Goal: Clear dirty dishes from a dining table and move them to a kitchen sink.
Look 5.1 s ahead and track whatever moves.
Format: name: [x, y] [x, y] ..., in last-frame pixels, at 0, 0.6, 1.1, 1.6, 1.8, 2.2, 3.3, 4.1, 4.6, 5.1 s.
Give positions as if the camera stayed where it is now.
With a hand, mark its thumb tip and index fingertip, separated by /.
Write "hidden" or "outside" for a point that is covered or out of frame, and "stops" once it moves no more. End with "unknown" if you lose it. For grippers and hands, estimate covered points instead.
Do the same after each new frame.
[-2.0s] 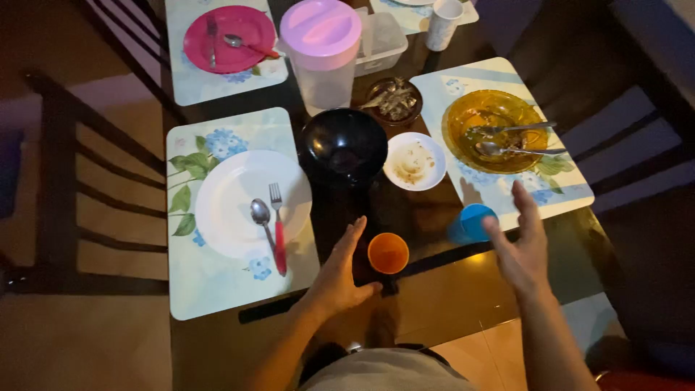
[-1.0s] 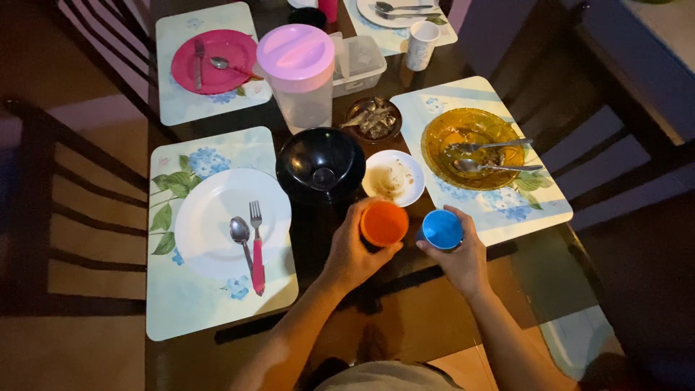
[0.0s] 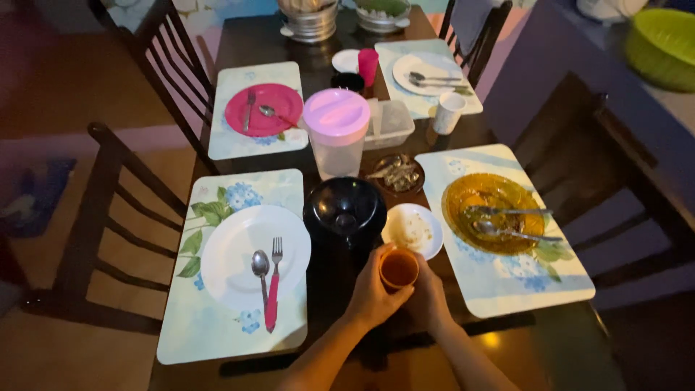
orange plastic cup: [399, 269] [390, 266] [399, 261] [422, 269] [427, 267] [429, 275] stops
amber glass plate: [493, 214] [493, 214] [493, 214] [493, 214] [493, 214] [493, 214] [495, 194] [379, 198] [313, 223] [305, 235]
steel fork: [507, 211] [507, 211] [507, 211] [507, 211] [507, 211] [507, 211] [510, 185] [394, 180] [339, 201] [330, 209]
steel spoon: [514, 234] [514, 234] [514, 234] [514, 234] [514, 234] [514, 234] [522, 210] [409, 206] [336, 234] [320, 244]
red-handled fork: [274, 283] [274, 283] [274, 283] [274, 283] [274, 283] [274, 283] [274, 283] [276, 279] [275, 269] [237, 228]
steel spoon: [262, 277] [262, 277] [262, 277] [262, 277] [262, 277] [262, 277] [262, 277] [264, 261] [273, 260] [239, 232]
left hand: [413, 286]/[392, 245] [401, 286]/[382, 246] [411, 279]/[396, 244] [435, 288]/[415, 250] [438, 288]/[411, 246] [400, 261]/[396, 248] [347, 263]/[347, 257] [277, 270]/[248, 268] [276, 278]/[260, 280] [237, 253]/[230, 251]
right hand: [420, 260]/[402, 253] [388, 278]/[392, 253] [423, 253]/[402, 251] [432, 281]/[423, 250] [449, 264]/[441, 244] [471, 252]/[464, 250] [507, 224]/[518, 208] [415, 238]/[423, 216] [344, 266]/[360, 236] [329, 274]/[345, 246]

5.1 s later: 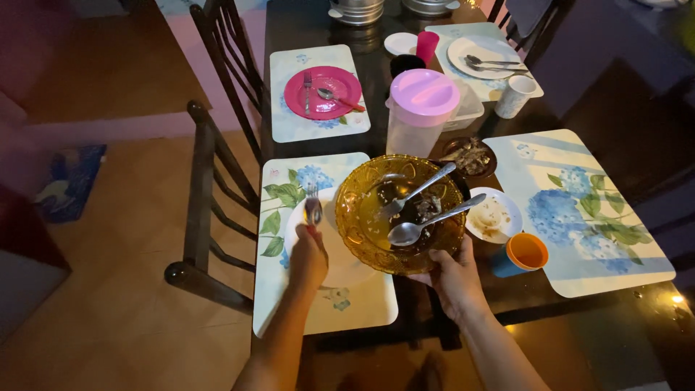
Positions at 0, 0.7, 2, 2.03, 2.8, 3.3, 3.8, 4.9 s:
amber glass plate: [402, 214] [334, 239] [333, 245] [333, 245] [337, 238] stops
large black bowl: [424, 194] [424, 194] [424, 194] [424, 194] [426, 203] [428, 202] [489, 195] [504, 207]
small stained white dish: [492, 215] [492, 215] [492, 215] [492, 215] [492, 215] [492, 215] [492, 215] [498, 243]
steel fork: [418, 190] [342, 215] [341, 224] stops
steel spoon: [433, 220] [362, 235] [349, 239] [349, 240] [364, 231] stops
red-handled fork: [313, 210] [316, 227] [325, 229] [325, 230] [323, 241] stops
steel spoon: [313, 214] [321, 217] [315, 230] [315, 230] [326, 242] stops
left hand: [319, 233]/[310, 232] [312, 241]/[302, 237] [318, 250]/[312, 241] [319, 249]/[313, 240] [381, 243]/[371, 229] [391, 213]/[374, 198] [455, 205]/[438, 192] [473, 216]/[454, 210]
right hand: [433, 251]/[444, 224] [372, 254]/[373, 235] [375, 265]/[384, 242] [376, 265]/[384, 243] [444, 229]/[459, 228] [454, 219]/[466, 202] [527, 207]/[520, 201] [532, 197]/[519, 216]

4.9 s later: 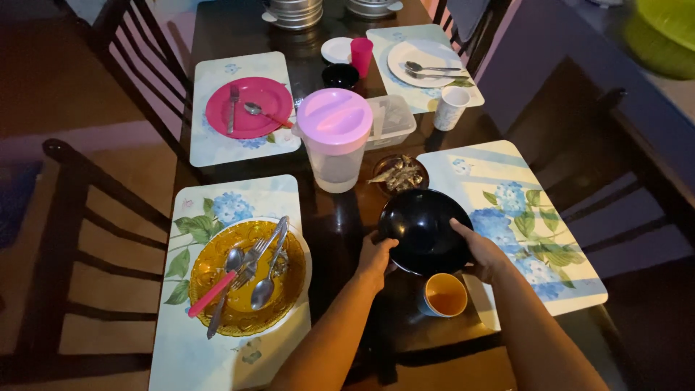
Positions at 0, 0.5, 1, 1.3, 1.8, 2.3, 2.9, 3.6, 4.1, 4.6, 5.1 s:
pink plastic plate: [249, 108] [249, 108] [249, 108] [249, 108] [249, 108] [249, 108] [249, 108] [252, 126] [253, 132] [240, 137] [223, 180]
large black bowl: [426, 231] [381, 229] [366, 230] [361, 230] [341, 228] stops
small stained white dish: [418, 270] [397, 269] [375, 268] [363, 268] [345, 260] stops
steel fork: [231, 110] [231, 110] [231, 110] [231, 110] [231, 110] [231, 110] [231, 110] [236, 129] [238, 132] [222, 138] [202, 180]
red-handled spoon: [266, 115] [266, 115] [266, 115] [266, 115] [266, 115] [266, 115] [266, 115] [271, 133] [271, 137] [259, 142] [245, 188]
left hand: [395, 240]/[382, 231] [355, 240]/[345, 233] [341, 246]/[336, 238] [329, 254]/[323, 246] [274, 206]/[276, 198] [250, 159]/[252, 158] [239, 144]/[242, 150] [235, 145]/[239, 148] [235, 149]/[236, 149] [232, 174]/[226, 168] [214, 220]/[209, 214]
right hand: [453, 220]/[446, 238] [415, 206]/[423, 245] [402, 211]/[399, 241] [396, 200]/[415, 196] [315, 198]/[320, 178] [275, 167]/[282, 158] [273, 157]/[278, 152] [276, 158]/[273, 157] [277, 160]/[276, 158] [272, 167]/[269, 161] [273, 208]/[269, 202]

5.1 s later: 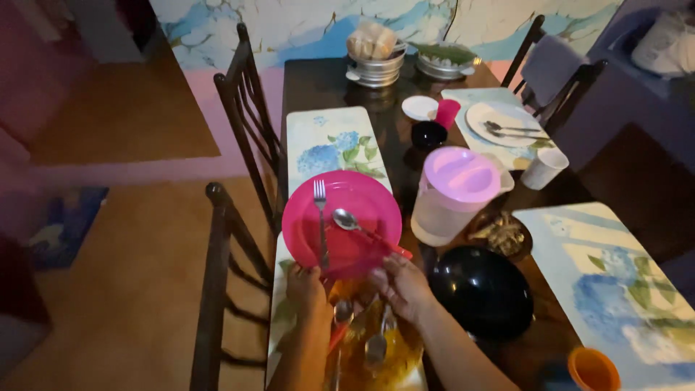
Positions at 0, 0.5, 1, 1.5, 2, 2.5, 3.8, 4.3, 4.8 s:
pink plastic plate: [342, 223] [366, 284] [379, 366] outside outside outside outside stops
steel fork: [321, 222] [342, 288] [356, 388] outside outside outside outside outside outside
red-handled spoon: [369, 234] [400, 294] [418, 388] outside outside outside outside outside outside
left hand: [316, 264]/[309, 256] [332, 334]/[321, 320] outside/[294, 379] outside outside outside [302, 286]/[302, 286] [396, 334]/[397, 336] outside
right hand: [390, 257]/[384, 248] [413, 321]/[414, 318] outside/[427, 380] outside outside outside [453, 381]/[450, 360] outside outside

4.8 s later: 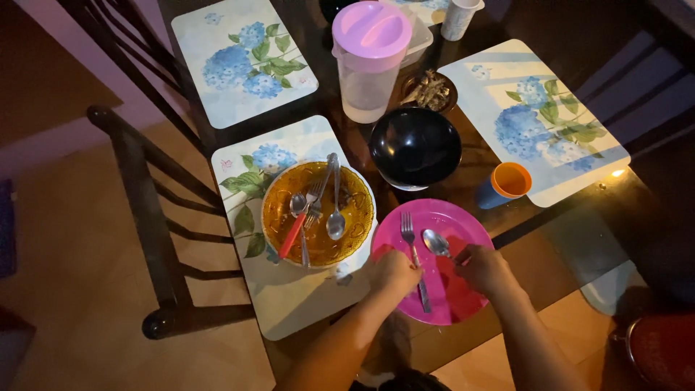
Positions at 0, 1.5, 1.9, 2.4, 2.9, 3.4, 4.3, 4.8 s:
amber glass plate: [317, 214] [317, 214] [317, 210] [318, 212] [393, 248] [431, 255] [433, 250] [436, 269]
large white plate: [320, 214] [320, 214] [318, 206] [319, 208] [393, 245] [432, 253] [439, 250] [448, 312]
steel fork: [320, 192] [320, 192] [322, 186] [329, 180] [402, 210] [441, 219] [438, 210] hidden
steel spoon: [336, 204] [336, 204] [335, 197] [340, 198] [414, 229] [452, 239] [450, 231] hidden
red-handled fork: [299, 224] [299, 224] [296, 225] [295, 227] [368, 261] [408, 266] [413, 260] [410, 269]
steel spoon: [301, 223] [301, 223] [303, 220] [303, 222] [374, 253] [412, 259] stops
steel fork: [416, 261] [316, 207] [314, 206] [316, 207] [390, 245] [430, 253] stops
red-handled spoon: [445, 250] [347, 234] [348, 235] [351, 242] [426, 285] [463, 290] [459, 279] [471, 298]
left hand: [423, 269]/[415, 278] [265, 204]/[258, 205] [260, 207]/[264, 202] [255, 206]/[257, 199] [330, 232]/[332, 225] [377, 246]/[367, 231] [379, 230]/[369, 220] [357, 167]/[354, 163]
right hand: [456, 271]/[460, 262] [367, 202]/[372, 194] [365, 204]/[368, 196] [376, 212]/[372, 203] [451, 252]/[447, 240] [491, 259]/[485, 248] [491, 224]/[488, 202] [451, 169]/[449, 162]

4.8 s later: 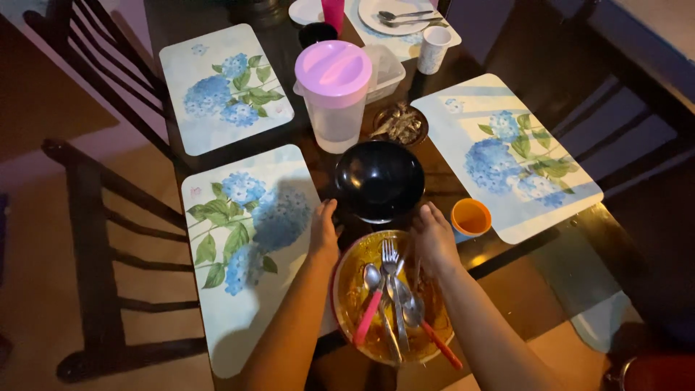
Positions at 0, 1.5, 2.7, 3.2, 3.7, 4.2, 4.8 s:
orange plastic cup: [470, 217] [470, 217] [470, 217] [470, 217] [482, 220] [506, 187] [451, 247]
blue plastic cup: [458, 234] [458, 234] [458, 234] [458, 234] [468, 221] [480, 205] [433, 269]
large black bowl: [378, 180] [384, 188] [427, 277] [442, 294] stops
left hand: [329, 202]/[330, 197] [328, 179]/[330, 181] [367, 249]/[374, 248] [400, 212]/[396, 200] [472, 202]/[461, 212] [473, 185]/[482, 169] [444, 278]/[425, 234]
right hand: [424, 209]/[424, 200] [436, 190]/[414, 196] [486, 254]/[474, 246] [483, 239]/[501, 221] [463, 237]/[492, 203] [485, 213]/[523, 167] [445, 260]/[468, 233]

